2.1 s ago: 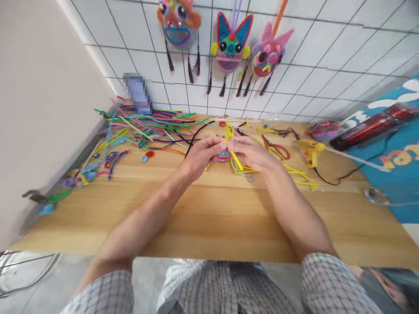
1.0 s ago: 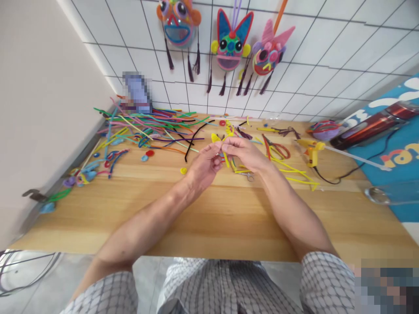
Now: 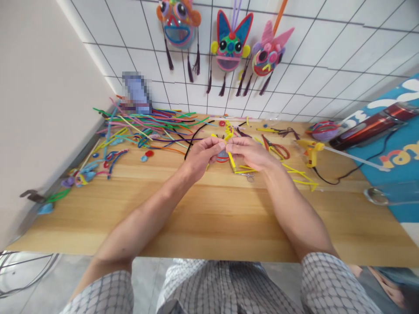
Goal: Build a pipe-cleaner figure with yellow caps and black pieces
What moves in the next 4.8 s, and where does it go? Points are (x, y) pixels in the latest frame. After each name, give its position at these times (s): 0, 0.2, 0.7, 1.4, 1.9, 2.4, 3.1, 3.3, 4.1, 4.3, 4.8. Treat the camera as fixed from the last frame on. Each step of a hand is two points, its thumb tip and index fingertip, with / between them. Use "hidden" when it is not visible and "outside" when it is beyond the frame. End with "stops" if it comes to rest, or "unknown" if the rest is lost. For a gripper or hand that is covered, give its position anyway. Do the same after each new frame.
yellow pipe cleaner coil: (229, 153) (221, 153) (230, 152) (229, 149) (223, 150) (228, 144) (228, 144) (223, 150) (225, 147) (221, 147) (226, 141)

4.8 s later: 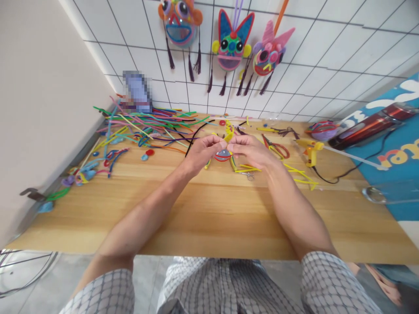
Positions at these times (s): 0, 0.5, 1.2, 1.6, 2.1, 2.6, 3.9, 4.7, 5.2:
yellow pipe cleaner coil: (228, 140) (221, 146) (227, 139) (219, 140) (229, 139) (228, 141) (225, 141) (225, 143) (227, 147)
left hand: (231, 145)/(225, 148) (225, 137)/(220, 144) (230, 141)/(225, 148) (222, 137)/(217, 143) (230, 141)/(225, 148) (230, 142)/(226, 149) (226, 141)/(224, 147) (225, 141)/(223, 147) (227, 146)/(221, 152)
right hand: (226, 148)/(230, 152) (219, 144)/(223, 148) (226, 146)/(229, 146) (219, 142)/(222, 140) (228, 142)/(231, 136) (225, 146)/(227, 140) (224, 144)/(226, 139) (222, 143)/(226, 140) (224, 149)/(226, 143)

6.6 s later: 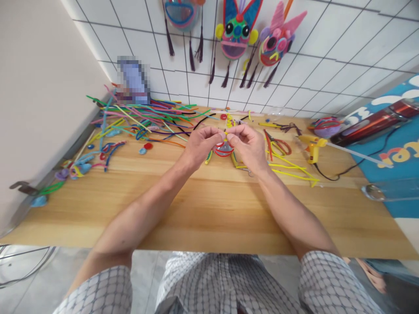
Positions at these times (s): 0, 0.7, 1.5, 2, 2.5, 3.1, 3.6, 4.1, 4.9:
yellow pipe cleaner coil: (225, 134) (228, 133) (233, 167) (227, 183) (222, 180) (224, 184) stops
left hand: (227, 136)/(221, 142) (228, 135)/(222, 140) (234, 169)/(228, 173) (228, 185)/(223, 186) (222, 180)/(218, 184) (224, 184)/(221, 187) stops
right hand: (226, 135)/(226, 134) (225, 133)/(227, 131) (232, 169)/(233, 162) (232, 175)/(231, 173) (224, 184)/(226, 186) stops

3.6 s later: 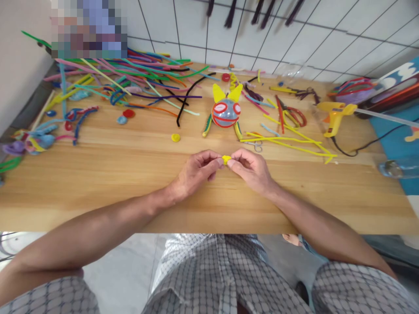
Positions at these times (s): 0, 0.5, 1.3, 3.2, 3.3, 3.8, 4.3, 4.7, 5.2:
yellow pipe cleaner coil: (227, 160) (226, 159) (226, 160) (230, 143) (231, 144) (232, 146) stops
yellow hot glue gun: (336, 113) (336, 113) (336, 113) (335, 85) (307, 93) (270, 124) stops
left hand: (228, 160)/(222, 165) (228, 160)/(221, 166) (227, 160)/(221, 164) (229, 145)/(225, 148) (229, 145)/(225, 149) (230, 148)/(226, 151) (230, 150)/(229, 153) stops
right hand: (225, 161)/(232, 166) (225, 162)/(231, 165) (225, 161)/(231, 164) (310, 107)/(317, 100) (281, 117)/(295, 107) (267, 135)/(271, 133) (267, 138)/(272, 136) (268, 137)/(275, 136) (269, 138)/(275, 137)

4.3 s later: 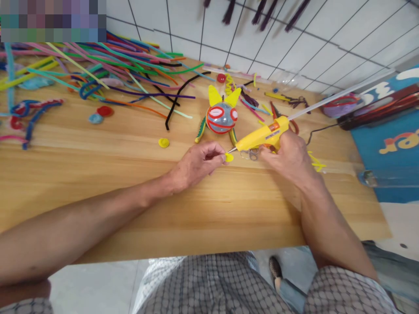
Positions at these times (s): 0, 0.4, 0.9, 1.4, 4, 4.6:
yellow hot glue gun: (266, 135) (267, 136) (266, 136) (268, 136) (328, 121) (328, 121)

